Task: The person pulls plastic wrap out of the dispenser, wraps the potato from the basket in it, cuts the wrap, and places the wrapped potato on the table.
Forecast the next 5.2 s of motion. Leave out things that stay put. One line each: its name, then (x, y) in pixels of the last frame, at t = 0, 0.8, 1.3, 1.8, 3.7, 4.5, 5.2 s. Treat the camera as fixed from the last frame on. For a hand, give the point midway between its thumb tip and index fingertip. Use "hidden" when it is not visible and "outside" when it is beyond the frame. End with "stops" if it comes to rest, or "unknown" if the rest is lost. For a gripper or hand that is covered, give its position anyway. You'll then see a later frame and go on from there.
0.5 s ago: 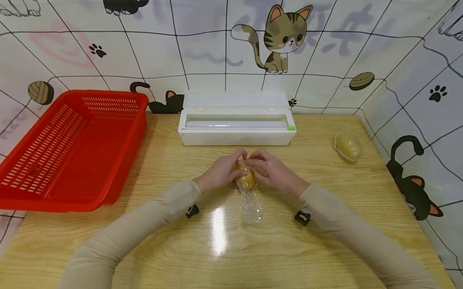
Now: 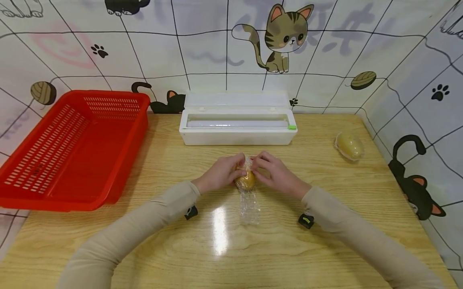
orange-brown potato in plastic wrap: (246, 177) (244, 177) (244, 179) (243, 177) (246, 167) stops
left hand: (247, 171) (242, 170) (244, 169) (247, 169) (252, 168) (251, 161) (251, 161)
right hand: (256, 172) (263, 187) (256, 176) (262, 174) stops

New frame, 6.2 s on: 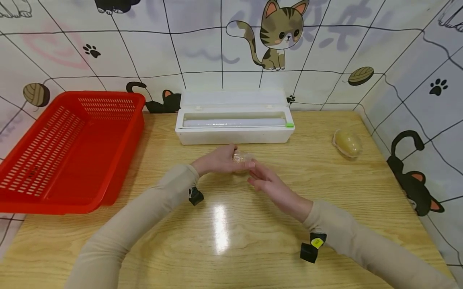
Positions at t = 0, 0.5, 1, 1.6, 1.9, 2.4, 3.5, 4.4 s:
orange-brown potato in plastic wrap: (241, 161) (240, 160) (241, 164) (238, 163) (236, 165) (237, 162) (231, 164) (239, 165)
right hand: (255, 172) (254, 169) (248, 157) (247, 155) (245, 156) (242, 151) (233, 148) (249, 165)

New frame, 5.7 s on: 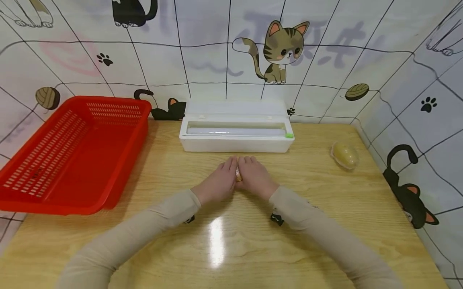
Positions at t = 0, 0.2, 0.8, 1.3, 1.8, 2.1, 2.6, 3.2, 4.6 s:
orange-brown potato in plastic wrap: (238, 174) (238, 173) (235, 170) (234, 169) (237, 165) (236, 163) (236, 163) (235, 163) (231, 166)

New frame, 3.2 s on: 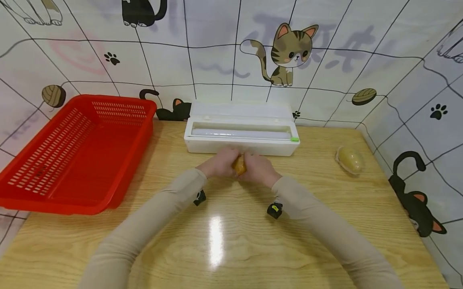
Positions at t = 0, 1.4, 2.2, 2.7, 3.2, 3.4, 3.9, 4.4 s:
orange-brown potato in plastic wrap: (239, 165) (236, 168) (242, 170) (244, 172) (241, 170) (241, 172) (284, 165) (318, 148)
left hand: (242, 166) (240, 165) (244, 172) (244, 173) (245, 166) (237, 163) (214, 161) (201, 160)
right hand: (243, 170) (240, 171) (249, 171) (247, 175) (244, 171) (243, 170) (286, 163) (320, 149)

